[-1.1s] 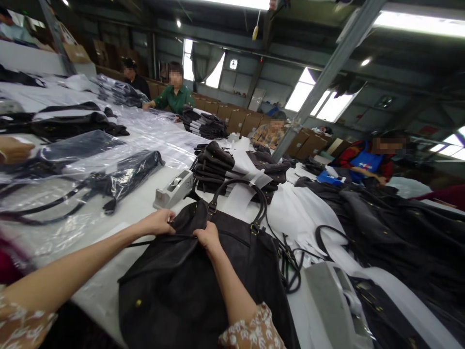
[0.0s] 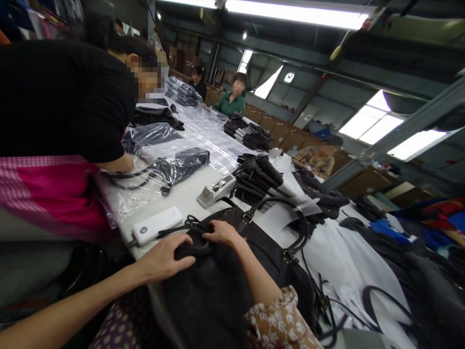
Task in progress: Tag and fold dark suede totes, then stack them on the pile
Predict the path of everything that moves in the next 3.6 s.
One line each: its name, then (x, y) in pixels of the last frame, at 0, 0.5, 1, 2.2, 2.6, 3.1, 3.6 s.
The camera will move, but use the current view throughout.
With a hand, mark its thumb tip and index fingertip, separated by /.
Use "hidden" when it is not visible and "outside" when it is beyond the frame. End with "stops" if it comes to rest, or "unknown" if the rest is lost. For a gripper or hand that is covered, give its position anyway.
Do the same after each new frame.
dark suede tote bag: (229, 291) (228, 280) (228, 279) (223, 282) (227, 280) (226, 287) (225, 277)
left hand: (191, 254)/(191, 249) (213, 228)/(217, 224) (224, 240)/(231, 236) (193, 272)/(191, 270) (201, 265)/(196, 254) (198, 251)/(195, 241) (182, 244)/(188, 246)
right hand: (211, 225)/(211, 224) (244, 203)/(237, 214) (234, 201)/(229, 210) unknown

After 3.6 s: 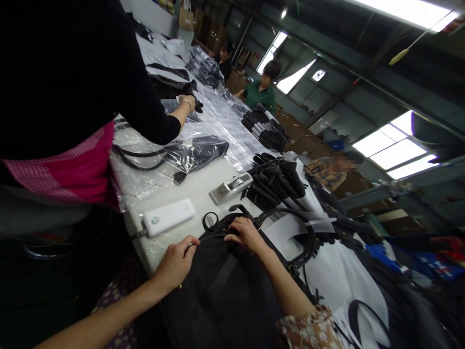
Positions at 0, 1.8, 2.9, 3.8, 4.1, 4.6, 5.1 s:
dark suede tote bag: (236, 289) (234, 283) (241, 286) (234, 270) (236, 284) (236, 289) (236, 294)
left hand: (195, 245)/(200, 247) (223, 218)/(221, 214) (221, 240)/(222, 241) (209, 249)/(219, 232) (199, 261)/(215, 244) (217, 257)/(226, 245) (221, 280)/(229, 256)
right hand: (224, 239)/(227, 230) (227, 233)/(225, 230) (246, 178)/(240, 166) (229, 216)/(233, 222) (227, 217)/(232, 220) (229, 212)/(230, 214) (237, 211)/(241, 203)

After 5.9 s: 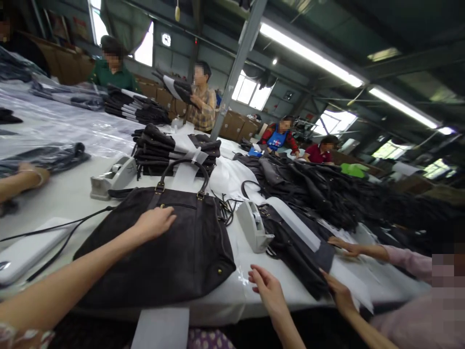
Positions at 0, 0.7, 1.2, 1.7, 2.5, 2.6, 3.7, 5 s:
dark suede tote bag: (163, 242) (168, 236) (167, 233) (170, 230) (168, 228) (167, 230) (163, 238) (156, 246)
left hand: (176, 218)/(172, 217) (215, 224)/(215, 213) (215, 224)/(210, 212) (216, 224)/(210, 212) (220, 224)/(213, 213) (221, 225)/(214, 214) (221, 221)/(214, 207) (172, 306)/(180, 275)
right hand: (253, 266)/(248, 262) (215, 222)/(211, 212) (214, 210)/(214, 204) (218, 204)/(214, 203) (213, 233)/(209, 225) (212, 231)/(209, 222) (218, 276)/(216, 262) (207, 286)/(214, 254)

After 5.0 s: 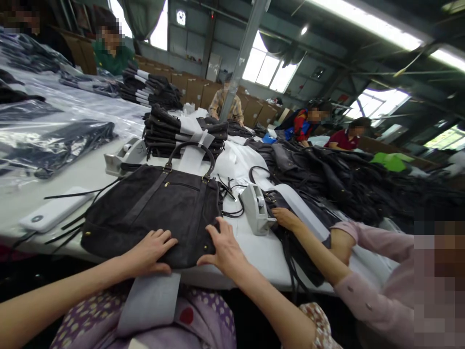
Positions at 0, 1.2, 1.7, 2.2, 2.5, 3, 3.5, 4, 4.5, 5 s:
dark suede tote bag: (156, 215) (153, 214) (155, 217) (153, 213) (158, 213) (161, 208) (164, 211) (170, 202) (173, 204) (168, 204)
left hand: (169, 268)/(178, 244) (219, 221)/(224, 215) (221, 223)/(229, 217) (189, 269)/(202, 231) (135, 267)/(149, 232) (144, 221)/(136, 224) (139, 251)/(148, 232) (144, 221)/(145, 216) (150, 222)/(149, 218) (103, 234)/(88, 212)

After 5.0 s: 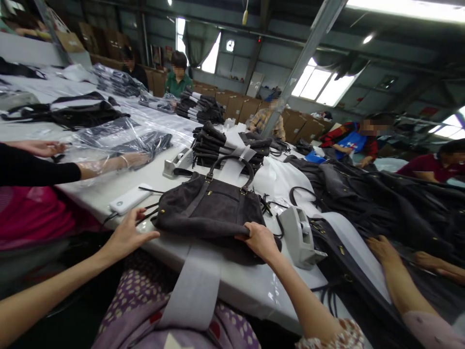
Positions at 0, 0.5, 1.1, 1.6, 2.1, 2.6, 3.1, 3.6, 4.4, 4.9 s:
left hand: (160, 229)/(153, 208) (173, 216)/(167, 208) (189, 222)/(187, 208) (189, 212)/(186, 202) (170, 215)/(166, 202) (187, 234)/(198, 220) (196, 228)/(203, 217) (188, 228)/(197, 212) (184, 216)/(188, 216) (166, 210)/(169, 213)
right hand: (237, 234)/(246, 235) (253, 240)/(252, 235) (250, 241)/(252, 236) (234, 233)/(242, 217) (208, 224)/(219, 223) (209, 223)/(219, 224) (207, 227)/(211, 213) (251, 232)/(251, 225) (242, 240)/(240, 243) (245, 241)/(239, 240)

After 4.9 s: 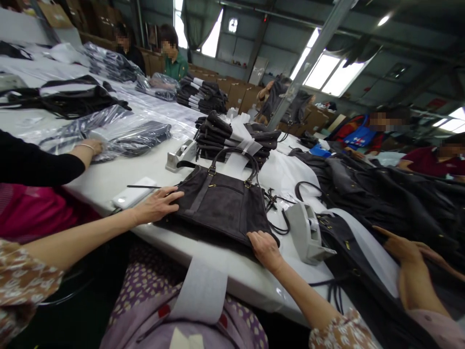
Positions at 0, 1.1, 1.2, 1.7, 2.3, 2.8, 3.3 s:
left hand: (171, 208)/(174, 211) (157, 211)/(171, 213) (150, 215)/(172, 216) (148, 225)/(171, 218) (216, 211)/(202, 209) (254, 235)/(265, 225) (265, 244)/(280, 238)
right hand: (253, 239)/(247, 238) (262, 260)/(254, 244) (259, 263)/(252, 244) (249, 229)/(253, 236) (229, 246)/(226, 229) (240, 247)/(236, 233) (284, 250)/(278, 241)

